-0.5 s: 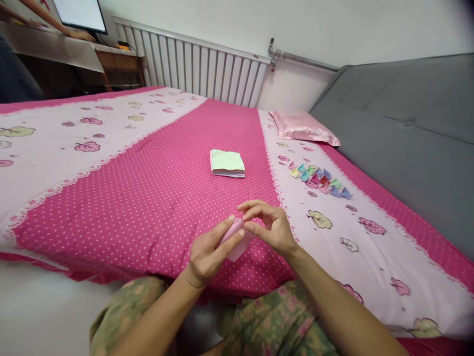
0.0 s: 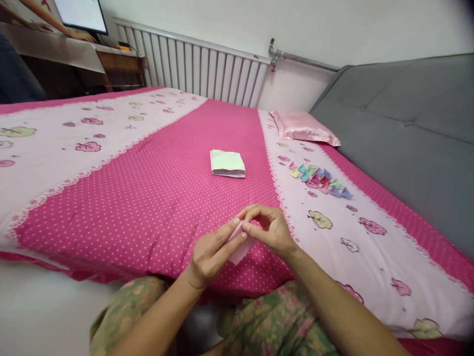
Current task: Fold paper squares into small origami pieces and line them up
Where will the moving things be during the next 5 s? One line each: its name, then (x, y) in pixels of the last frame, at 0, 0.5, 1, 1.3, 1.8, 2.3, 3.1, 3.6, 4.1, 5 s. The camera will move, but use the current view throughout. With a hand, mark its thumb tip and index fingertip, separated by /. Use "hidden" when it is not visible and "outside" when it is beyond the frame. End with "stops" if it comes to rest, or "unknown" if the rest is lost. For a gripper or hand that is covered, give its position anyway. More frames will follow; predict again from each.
pink origami paper: (240, 244) (236, 245) (224, 233) (224, 233) (226, 233) (228, 234) (222, 219) (235, 217) (239, 213) (228, 220)
left hand: (233, 245)/(248, 237) (232, 240)/(241, 229) (230, 227)/(229, 210) (230, 228)/(230, 221) (229, 232)/(235, 218) (233, 232)/(239, 220) (224, 221)/(229, 217) (222, 217)/(226, 223) (224, 217)/(222, 219) (232, 224)/(226, 215)
right hand: (244, 225)/(245, 226) (243, 219)/(247, 211) (241, 215)/(236, 209) (241, 216)/(237, 213) (242, 217)/(239, 215) (244, 216)/(242, 219) (231, 232)/(232, 207) (248, 212)/(245, 208) (241, 216)/(240, 210) (241, 217)/(245, 217)

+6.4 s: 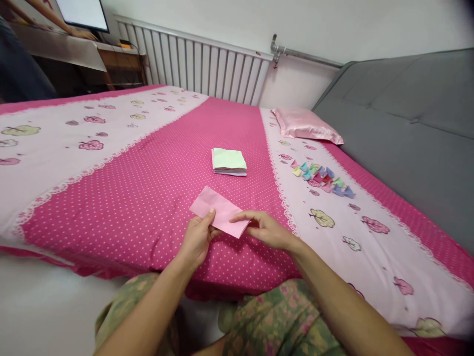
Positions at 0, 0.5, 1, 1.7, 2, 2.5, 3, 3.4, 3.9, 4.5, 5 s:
pink origami paper: (220, 212) (221, 207) (220, 205) (220, 207) (240, 229) (239, 229) (237, 223) (240, 224) (238, 219) (237, 229) (234, 233)
left hand: (218, 210)/(222, 211) (228, 215)/(231, 211) (227, 215)/(226, 211) (221, 213)/(219, 205) (241, 230)/(242, 219) (238, 228)/(241, 220) (235, 223)/(235, 211) (239, 228)/(239, 215) (236, 222)/(239, 220) (237, 229)/(238, 231) (235, 224)/(229, 209)
right hand: (245, 229)/(230, 221) (238, 215)/(246, 225) (237, 219)/(245, 212) (241, 215)/(245, 211) (246, 206)/(250, 200) (248, 205)/(248, 201) (245, 211)/(244, 203) (245, 207)/(245, 202) (251, 205)/(254, 196) (242, 227)/(236, 211) (242, 221)/(237, 216)

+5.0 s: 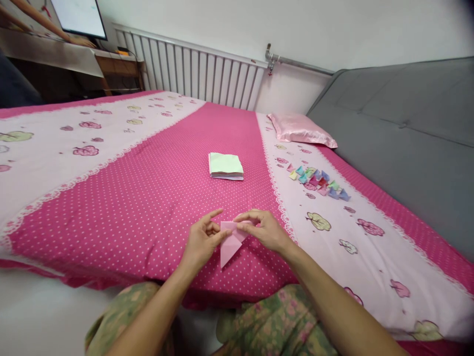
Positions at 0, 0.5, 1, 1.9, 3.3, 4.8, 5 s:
pink origami paper: (231, 239) (229, 237) (233, 230) (231, 229) (234, 229) (230, 230) (229, 228)
left hand: (232, 230)/(226, 215) (229, 226)/(227, 226) (226, 221)/(224, 228) (223, 222)/(227, 221) (230, 223)/(227, 217) (223, 229)/(227, 218) (223, 225)/(226, 217)
right hand: (239, 226)/(235, 221) (238, 225)/(234, 224) (248, 208)/(241, 221) (251, 210)/(241, 201) (231, 230)/(227, 220) (243, 227)/(228, 217) (241, 225)/(229, 217)

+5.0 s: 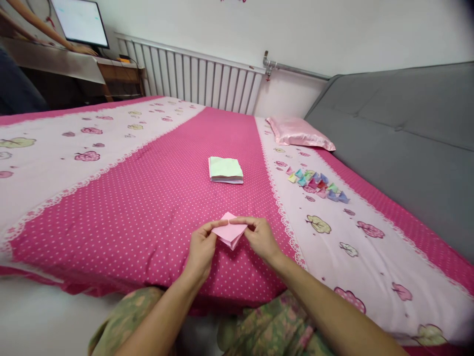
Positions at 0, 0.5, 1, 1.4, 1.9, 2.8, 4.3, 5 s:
pink origami paper: (230, 231) (232, 228) (238, 237) (239, 237) (242, 238) (239, 248) (223, 236) (229, 240)
left hand: (224, 229)/(226, 221) (221, 231)/(228, 220) (233, 235)/(233, 219) (231, 231)/(235, 230) (234, 231)/(232, 234) (236, 235)/(232, 254) (222, 225)/(227, 228) (228, 229)/(234, 235)
right hand: (241, 229)/(229, 221) (243, 228)/(234, 219) (239, 224)/(238, 211) (240, 221)/(238, 223) (243, 217)/(241, 221) (232, 228)/(228, 229) (235, 262)/(224, 234) (235, 238)/(232, 235)

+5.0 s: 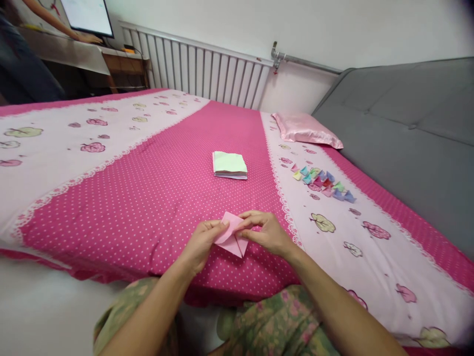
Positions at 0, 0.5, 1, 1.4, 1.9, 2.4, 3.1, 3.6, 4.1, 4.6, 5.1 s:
pink origami paper: (233, 234) (238, 231) (238, 230) (237, 228) (233, 223) (236, 234) (234, 237) (226, 231) (228, 232) (232, 236) (236, 237)
left hand: (231, 223)/(238, 229) (240, 228)/(244, 222) (235, 222)/(241, 225) (233, 220)/(239, 226) (228, 217)/(234, 224) (236, 228)/(239, 226) (232, 223)/(234, 230) (225, 218)/(227, 222) (226, 220)/(229, 223) (230, 222)/(233, 229) (233, 223)/(236, 237)
right hand: (238, 233)/(235, 229) (240, 223)/(244, 229) (240, 222)/(251, 218) (244, 218)/(249, 210) (249, 209)/(244, 211) (239, 225)/(247, 232) (239, 225)/(244, 234) (244, 234)/(235, 217) (241, 241)/(233, 228) (240, 227)/(241, 227) (239, 223)/(247, 224)

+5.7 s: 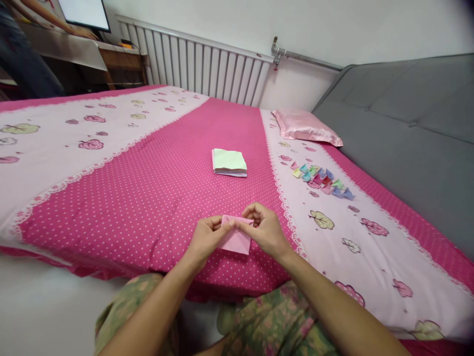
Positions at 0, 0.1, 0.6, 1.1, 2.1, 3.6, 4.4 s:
pink origami paper: (236, 235) (235, 235) (234, 233) (234, 232) (243, 231) (239, 221) (234, 214)
left hand: (235, 221)/(239, 222) (235, 221)/(239, 223) (229, 218)/(233, 226) (229, 217)/(233, 223) (234, 222)/(235, 219) (234, 224)/(231, 209) (227, 219)/(225, 215)
right hand: (235, 223)/(244, 220) (234, 225)/(243, 219) (239, 219)/(245, 226) (238, 219)/(240, 224) (243, 214)/(246, 221) (240, 220)/(236, 220) (252, 223)/(241, 207)

